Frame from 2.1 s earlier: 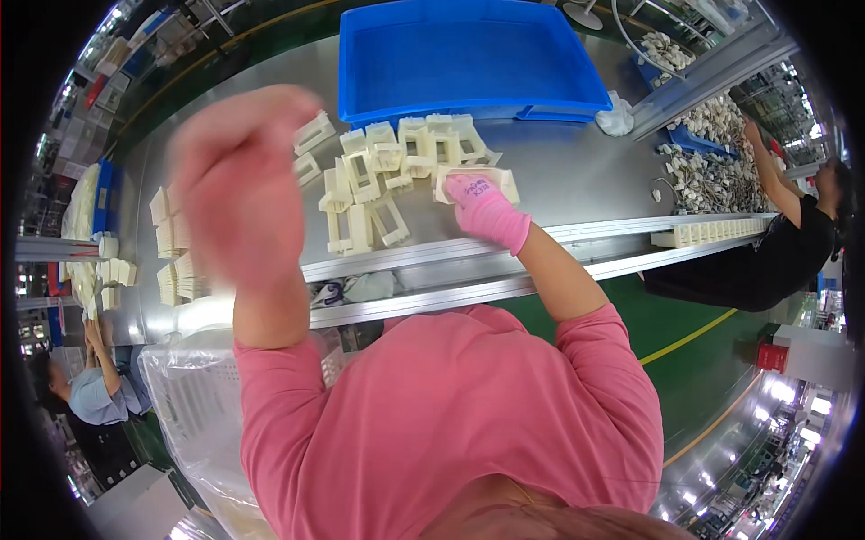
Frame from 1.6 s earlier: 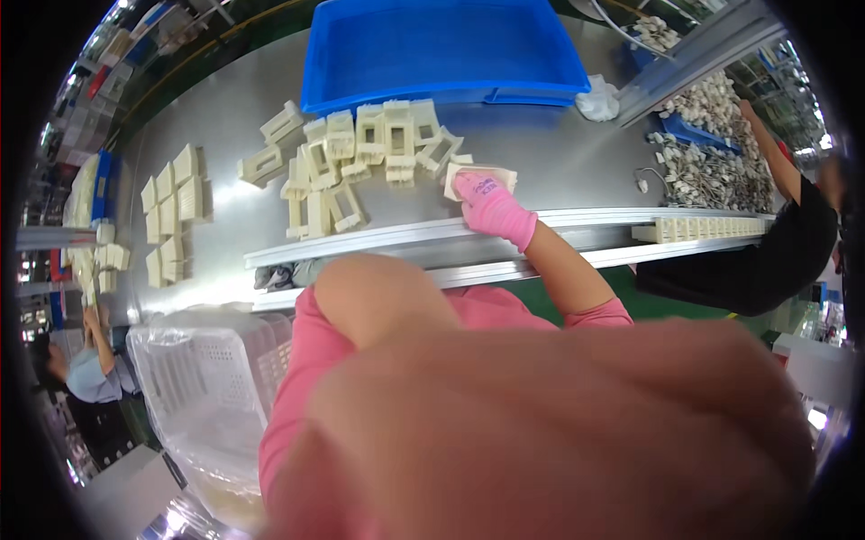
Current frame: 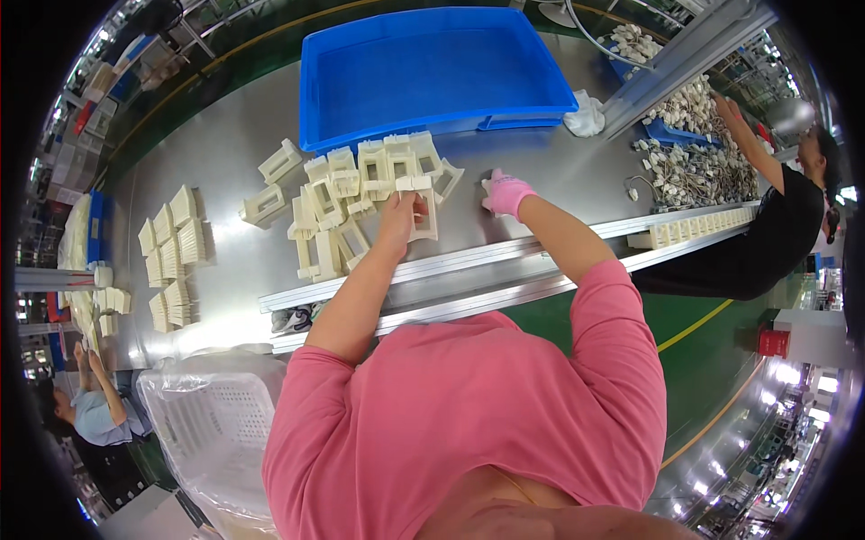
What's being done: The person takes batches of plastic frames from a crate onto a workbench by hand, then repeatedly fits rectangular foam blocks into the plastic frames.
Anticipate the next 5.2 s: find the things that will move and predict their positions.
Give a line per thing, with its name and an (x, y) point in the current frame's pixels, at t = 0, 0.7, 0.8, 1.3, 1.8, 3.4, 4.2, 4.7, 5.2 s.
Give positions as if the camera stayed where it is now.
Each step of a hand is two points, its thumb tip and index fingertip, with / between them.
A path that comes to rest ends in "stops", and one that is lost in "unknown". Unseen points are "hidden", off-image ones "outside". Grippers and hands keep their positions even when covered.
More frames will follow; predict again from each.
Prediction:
cream plastic frame: (419, 209) (431, 187) (431, 188) (437, 197) (517, 250) (630, 243) (630, 243) hidden hidden
cream plastic frame: (446, 180) (446, 180) (446, 180) (446, 180) (446, 180) (455, 179) (489, 211) (607, 237) hidden
cream plastic frame: hidden hidden hidden hidden (410, 164) (410, 164) (410, 164) (412, 158) (444, 169)
rectangular foam block: (488, 193) (436, 200) (429, 200) (432, 204) (512, 254) hidden hidden hidden hidden
rectangular foam block: hidden hidden hidden hidden hidden (446, 192) (476, 211) (602, 238) hidden
left hand: (412, 188)/(422, 197) (415, 185)/(415, 177) (412, 184)/(408, 175) (425, 190)/(431, 178) (464, 229)/(470, 227) (439, 181)/(436, 172) (480, 211)/(486, 209) (413, 166)/(430, 165) (428, 164)/(436, 156)
right hand: (486, 197)/(493, 178) (441, 195)/(448, 196) (436, 201)/(444, 187) (437, 214)/(432, 180) (520, 250)/(519, 222) (457, 198)/(464, 185) (498, 207)/(502, 156) (592, 231)/(610, 212) (579, 220)/(590, 199)

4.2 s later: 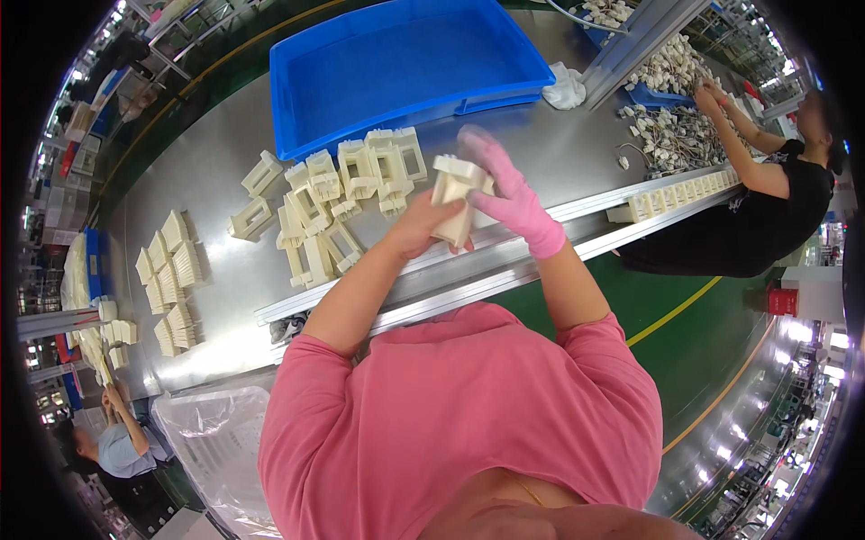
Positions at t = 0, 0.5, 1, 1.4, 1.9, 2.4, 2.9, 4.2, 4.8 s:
cream plastic frame: (456, 200) (592, 210) hidden hidden hidden hidden hidden hidden hidden
cream plastic frame: (387, 162) (387, 155) (418, 161) (409, 170) (415, 164) (417, 165) (459, 211) (594, 222) hidden
cream plastic frame: hidden hidden hidden hidden (393, 142) (393, 142) (393, 142) (406, 158) (417, 164)
rectangular foam block: (456, 200) (591, 210) hidden hidden hidden hidden hidden hidden hidden
rectangular foam block: hidden hidden hidden (472, 173) (424, 181) (421, 177) (459, 212) hidden hidden
rectangular foam block: hidden hidden hidden hidden (482, 179) (482, 179) hidden (477, 190) (429, 184)
left hand: (459, 198)/(466, 195) (390, 162)/(408, 159) (404, 158)/(411, 148) (405, 164)/(406, 160) (407, 169)/(409, 159) (409, 169)/(411, 150) (465, 208)/(470, 207) (389, 159)/(389, 156) (407, 165)/(419, 164)
right hand: (475, 193)/(473, 140) (580, 205)/(596, 183) (567, 194)/(575, 172) (473, 181)/(477, 167) (429, 181)/(435, 164) (430, 189)/(434, 158) (476, 187)/(464, 144) (475, 187)/(476, 172) (434, 176)/(438, 153)

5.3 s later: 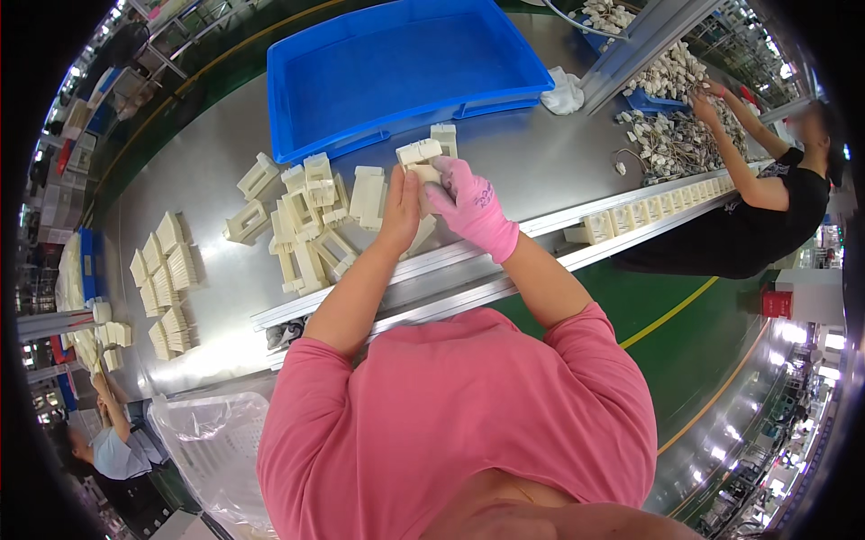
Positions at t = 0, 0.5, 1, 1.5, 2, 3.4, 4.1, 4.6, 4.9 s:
cream plastic frame: (420, 167) (459, 210) (565, 232) hidden hidden hidden hidden hidden hidden
cream plastic frame: (445, 139) (445, 139) (445, 139) (415, 159) (383, 183) (410, 171) (393, 182) stops
cream plastic frame: (258, 177) (258, 177) (258, 177) (258, 177) (283, 180) stops
cream plastic frame: (245, 223) (245, 223) (245, 223) (246, 220) (240, 235) (275, 242) stops
stack of foam blocks: (181, 266) (181, 266) (181, 266) (181, 266) (181, 266) (189, 256) (245, 196) (471, 198) (479, 185)
rectangular foam block: (424, 181) (457, 211) hidden hidden hidden hidden hidden hidden hidden
left hand: (411, 173)/(418, 157) (461, 204)/(469, 200) (375, 180)/(370, 170) (264, 205)/(250, 190) (293, 192)/(290, 200) (221, 271)/(188, 243) (301, 198)/(273, 175) (487, 182)/(485, 173) (410, 167)/(409, 152)
right hand: (433, 189)/(439, 163) (479, 194)/(473, 148) (556, 212)/(565, 186) (428, 187)/(428, 164) (409, 210)/(414, 193) (433, 179)/(430, 162) (403, 174)/(400, 155) (476, 168)/(484, 148) (495, 160)/(498, 145)

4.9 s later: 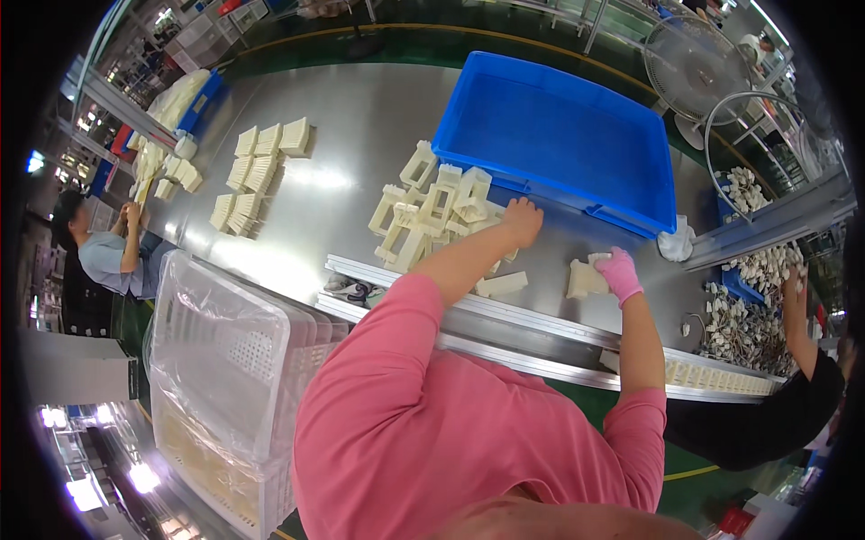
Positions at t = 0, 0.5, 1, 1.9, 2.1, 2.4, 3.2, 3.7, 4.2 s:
cream plastic frame: (514, 232) (546, 221) (553, 256) (567, 262) (566, 286) (579, 345) (595, 355) hidden hidden
cream plastic frame: (501, 285) (501, 285) (501, 285) (501, 285) (501, 285) (501, 285) (543, 243) (557, 244) (559, 253)
stack of foam blocks: (588, 277) (611, 280) stops
rectangular foam block: hidden (595, 271) (567, 272) (564, 269) (569, 286) (583, 345) hidden hidden hidden
rectangular foam block: hidden hidden hidden hidden hidden hidden (605, 263) (555, 259) (554, 263)
left hand: (529, 227)/(534, 214) (535, 214)/(542, 199) (555, 244)/(554, 244) (565, 258)/(569, 254) (570, 283)/(572, 286) (529, 276)/(550, 277) (546, 237)/(549, 236) (546, 240)/(554, 234) (557, 252)/(563, 244)
right hand: (596, 264)/(604, 253) (600, 271)/(613, 261) (577, 272)/(574, 278) (568, 280)/(579, 248) (594, 285)/(604, 256) (585, 340)/(587, 323) (606, 272)/(617, 259) (559, 265)/(578, 245) (561, 276)/(570, 245)

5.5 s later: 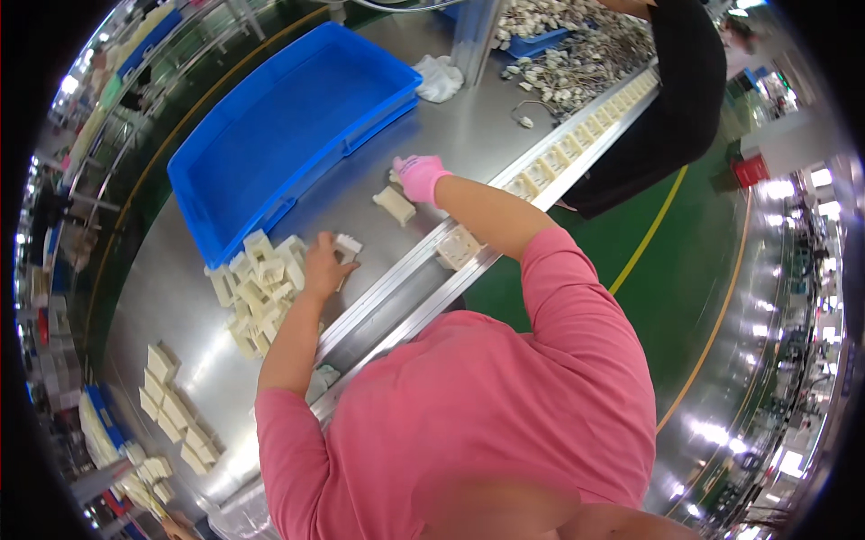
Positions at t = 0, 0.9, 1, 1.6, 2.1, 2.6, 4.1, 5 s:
cream plastic frame: (342, 254) (342, 215) (342, 215) (377, 266) (420, 268) (438, 270) hidden hidden
cream plastic frame: hidden hidden hidden hidden (291, 259) (316, 241) (356, 243) (410, 292)
cream plastic frame: hidden hidden hidden hidden hidden hidden (247, 263) (266, 272)
rectangular foam block: (399, 175) (348, 230) (348, 230) (371, 267) hidden hidden hidden hidden
rectangular foam block: hidden hidden hidden hidden hidden (401, 174) (354, 244) hidden
left hand: (351, 259)/(333, 237) (332, 225)/(339, 210) (331, 225)/(338, 209) (369, 255)/(383, 251) (301, 248)/(295, 237) (307, 223)/(305, 207) (355, 239)/(369, 228) (271, 254)/(274, 246)
right hand: (410, 190)/(404, 166) (359, 233)/(351, 204) (359, 233)/(350, 203) (375, 244)/(345, 215) (405, 281)/(398, 256) (413, 189)/(409, 170) (357, 234)/(327, 205) (393, 210)/(394, 196)

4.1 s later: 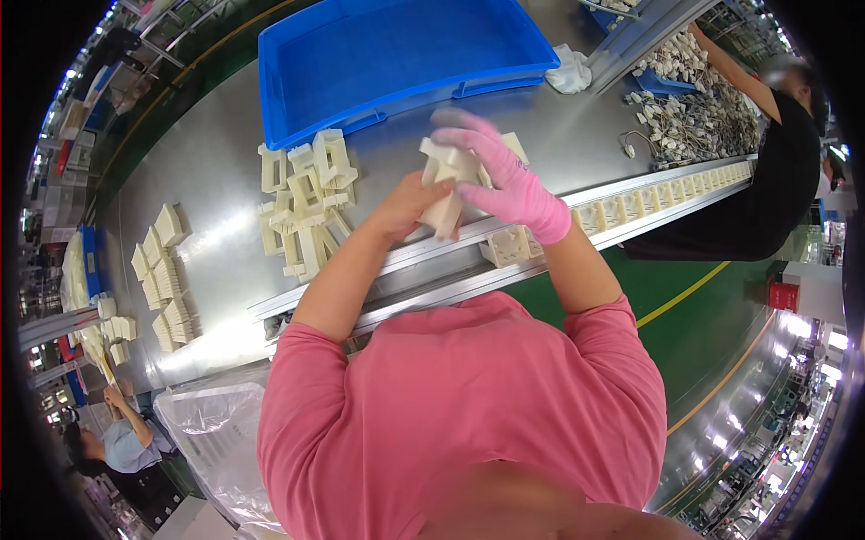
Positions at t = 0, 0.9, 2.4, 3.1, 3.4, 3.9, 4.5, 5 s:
cream plastic frame: (447, 186) (476, 257) (476, 257) (476, 257) hidden hidden hidden hidden
cream plastic frame: (331, 157) (327, 175) (434, 161) (445, 181) (432, 271) (444, 267) stops
cream plastic frame: hidden hidden (335, 152) (335, 152) (335, 152) (350, 153) (362, 160) (414, 153)
rectangular foam block: hidden (478, 162) (435, 172) (446, 181) (433, 270) hidden hidden hidden
rectangular foam block: hidden hidden hidden hidden hidden hidden (478, 159) (430, 166)
left hand: (447, 181)/(461, 178) (338, 160)/(343, 153) (422, 158)/(432, 155) (451, 177)/(461, 170) (402, 184)/(413, 174) (355, 166)/(348, 161) (354, 155)/(348, 149) (409, 150)/(414, 144)
right hand: (463, 179)/(447, 137) (476, 170)/(481, 157) (442, 173)/(451, 148) (472, 163)/(460, 122) (430, 266)/(426, 254) (435, 191)/(446, 169) (480, 172)/(480, 151) (436, 167)/(442, 164)

